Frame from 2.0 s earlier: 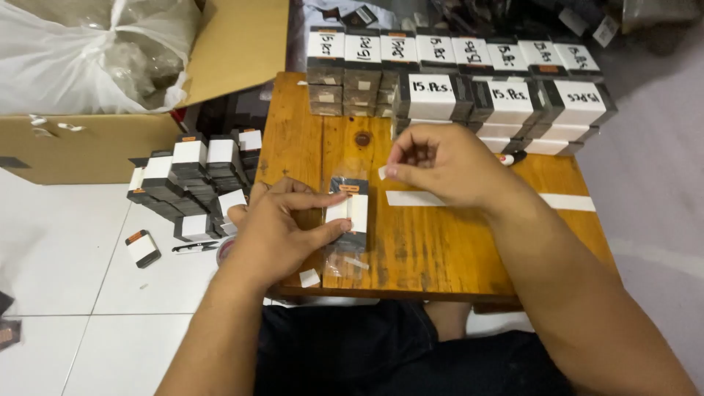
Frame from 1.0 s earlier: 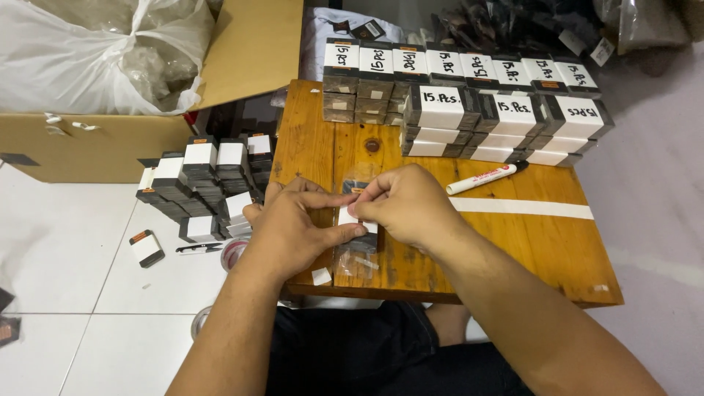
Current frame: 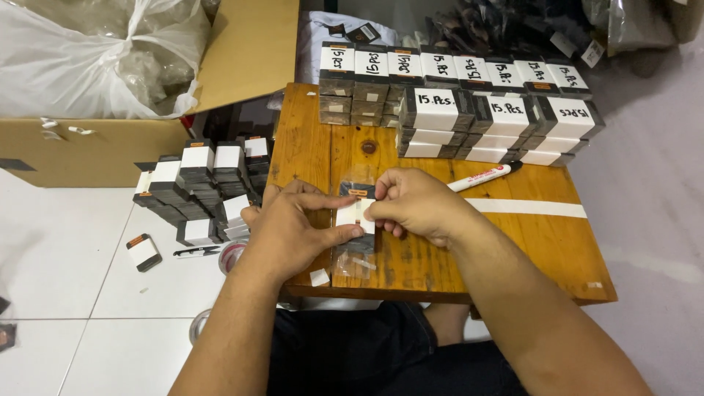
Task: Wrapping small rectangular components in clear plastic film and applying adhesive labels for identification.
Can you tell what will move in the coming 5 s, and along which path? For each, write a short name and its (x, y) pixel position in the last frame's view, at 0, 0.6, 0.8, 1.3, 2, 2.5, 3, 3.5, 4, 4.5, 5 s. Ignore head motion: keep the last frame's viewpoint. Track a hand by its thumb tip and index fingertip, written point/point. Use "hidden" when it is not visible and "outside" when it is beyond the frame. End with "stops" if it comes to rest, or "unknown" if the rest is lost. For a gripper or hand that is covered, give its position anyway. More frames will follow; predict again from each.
plastic-wrapped bundle of black tags with white band: (356, 218) (356, 218) (356, 217) (360, 215) (368, 205) (380, 213) (382, 211) (389, 205) (391, 214) (372, 204) (372, 202)
small white adhesive label: (361, 212) (357, 213) (356, 213) (362, 209) (372, 204) (387, 215) (381, 217) (378, 213) (376, 209) stops
left hand: (361, 234)/(353, 205) (362, 237)/(349, 208) (364, 240)/(351, 205) (349, 207)/(343, 207) (374, 214)/(338, 161) (387, 229)/(361, 178) (369, 196)/(353, 176) (393, 204)/(365, 186) (410, 209)/(390, 186) (348, 184)/(331, 164) (361, 191)/(343, 158)
right hand: (362, 216)/(374, 201) (350, 219)/(377, 203) (360, 215)/(376, 201) (360, 216)/(380, 209) (404, 165)/(410, 120) (399, 174)/(404, 175) (393, 169)/(402, 167) (404, 166)/(405, 162) (401, 181)/(400, 193) (382, 184)/(397, 137) (385, 185)/(389, 140)

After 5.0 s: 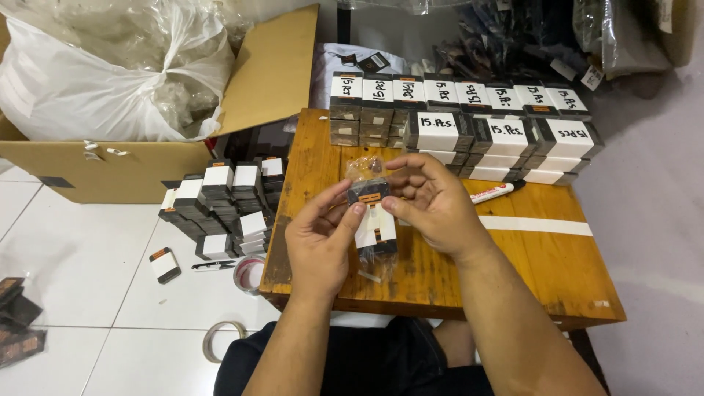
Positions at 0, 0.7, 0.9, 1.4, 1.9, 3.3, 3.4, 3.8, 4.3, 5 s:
plastic-wrapped bundle of black tags with white band: (373, 218) (373, 226) (373, 228) (375, 231) (376, 235) (392, 235) (387, 235) (386, 245) (385, 238) (374, 224)
left hand: (363, 207)/(346, 178) (360, 205)/(350, 185) (359, 205)/(351, 187) (360, 206)/(354, 192) (361, 207)/(355, 194) (395, 229)/(368, 216) (388, 228)/(362, 214) (389, 234)/(369, 217) (387, 231)/(371, 218) (368, 218)/(349, 206)
right hand: (385, 203)/(389, 161) (373, 205)/(372, 179) (376, 205)/(375, 181) (376, 205)/(375, 184) (375, 207)/(374, 188) (394, 214)/(404, 209) (427, 213)/(407, 205) (393, 226)/(402, 217) (386, 217)/(389, 192) (408, 195)/(406, 192)

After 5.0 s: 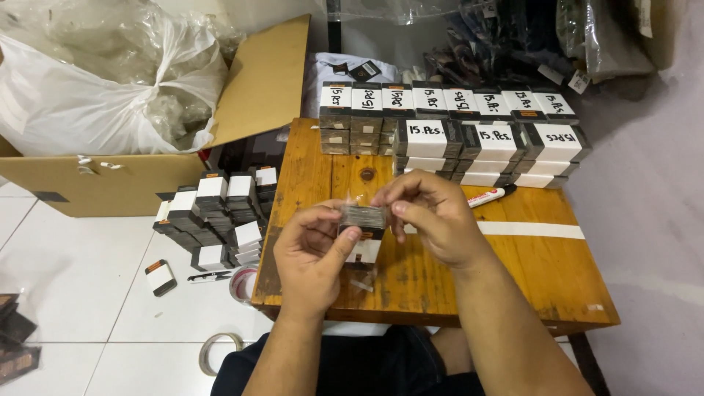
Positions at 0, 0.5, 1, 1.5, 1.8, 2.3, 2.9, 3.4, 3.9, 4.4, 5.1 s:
plastic-wrapped bundle of black tags with white band: (362, 234) (350, 234) (351, 233) (358, 238) (356, 239) (357, 244) (352, 249) stops
left hand: (356, 228)/(337, 217) (340, 220)/(320, 210) (349, 224)/(337, 212) (356, 228)/(355, 216) (355, 232)/(353, 226) (353, 238)/(353, 233) (347, 237)/(342, 222) (347, 233)/(334, 222) (351, 236)/(342, 226) (348, 237)/(343, 228) (344, 237)/(346, 234)
right hand: (395, 204)/(393, 201) (378, 239)/(360, 207) (368, 231)/(350, 211) (381, 223)/(357, 215) (365, 252)/(353, 220) (366, 244)/(354, 228) (358, 240)/(362, 230) (348, 236)/(343, 218) (347, 235)/(340, 226) (352, 242)/(347, 227) (360, 251)/(356, 230)

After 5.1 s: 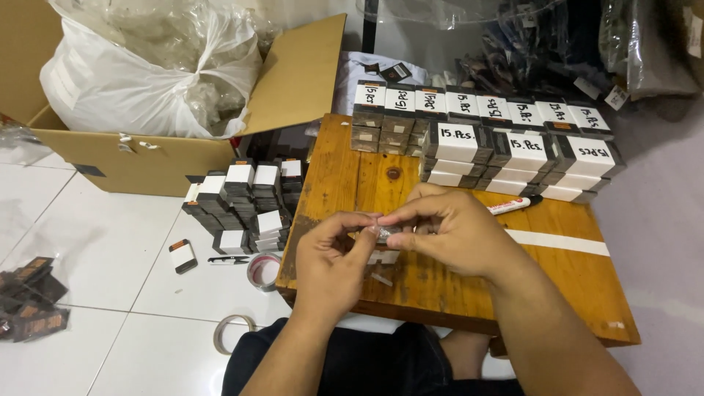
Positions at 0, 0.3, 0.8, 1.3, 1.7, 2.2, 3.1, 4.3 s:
plastic-wrapped bundle of black tags with white band: (382, 244) (382, 246) (377, 245) (377, 244) (377, 240) (376, 240) (372, 236) (354, 220)
left hand: (374, 229)/(376, 226) (375, 226)/(378, 224) (381, 252)/(374, 228) (381, 243)/(377, 233) (378, 238)/(381, 235) (371, 245)/(382, 245) (376, 246)/(361, 204) (360, 231)/(320, 182)
right hand: (389, 243)/(387, 222) (382, 234)/(384, 222) (386, 231)/(385, 225) (385, 238)/(383, 233) (390, 247)/(384, 236) (384, 247)/(385, 245) (384, 245)/(383, 237) (420, 227)/(416, 220)

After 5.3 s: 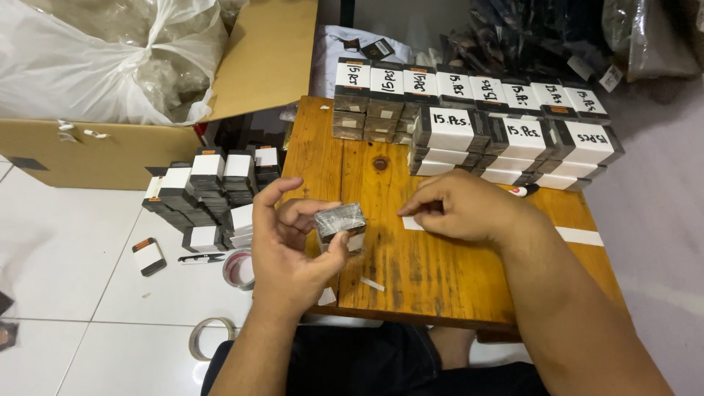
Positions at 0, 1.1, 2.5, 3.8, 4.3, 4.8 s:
small white adhesive label: (410, 222) (406, 225) (389, 228) (356, 228) (353, 232) (352, 239)
left hand: (347, 239)/(298, 183) (348, 239)/(299, 183) (351, 240)/(328, 211) (357, 246)/(341, 233) (346, 259)/(340, 236) (347, 261)/(343, 240)
right hand: (421, 221)/(407, 217) (414, 219)/(407, 213) (394, 233)/(399, 235) (352, 235)/(359, 246) (355, 232)/(368, 247) (356, 242)/(366, 242)

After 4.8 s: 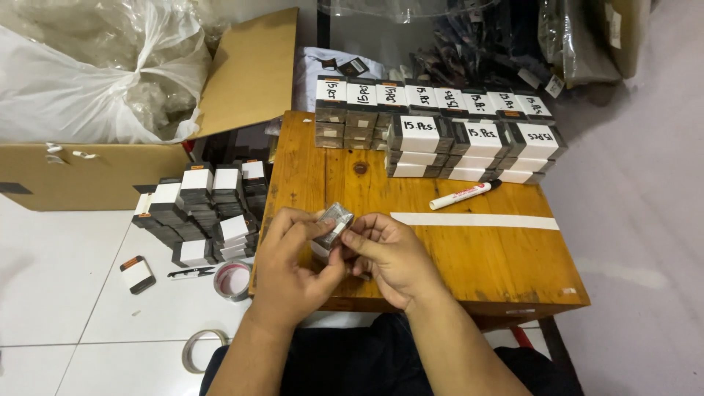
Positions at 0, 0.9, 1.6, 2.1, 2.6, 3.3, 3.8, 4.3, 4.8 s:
plastic-wrapped bundle of black tags with white band: (332, 229) (340, 227) (353, 247) (351, 240) (344, 235) (337, 251) (334, 227) (343, 248) (341, 253)
small white adhesive label: hidden (338, 231) hidden hidden (343, 236) (335, 256) (337, 257) stops
small white adhesive label: (339, 229) hidden hidden (343, 275) (344, 268) (341, 281) stops
left hand: (335, 247)/(331, 227) (334, 245)/(317, 215) (360, 252)/(350, 218) (357, 239)/(347, 206) (344, 232)/(325, 201) (327, 221)/(304, 215) (331, 223)/(322, 218) (338, 224)/(336, 218) (332, 223)/(330, 219)
right hand: (342, 232)/(352, 233) (364, 245)/(382, 192) (374, 226)/(377, 215) (350, 190)/(348, 202) (366, 220)/(378, 194) (355, 236)/(365, 210) (349, 228)/(349, 209) (346, 231)/(352, 202) (343, 228)/(339, 219)

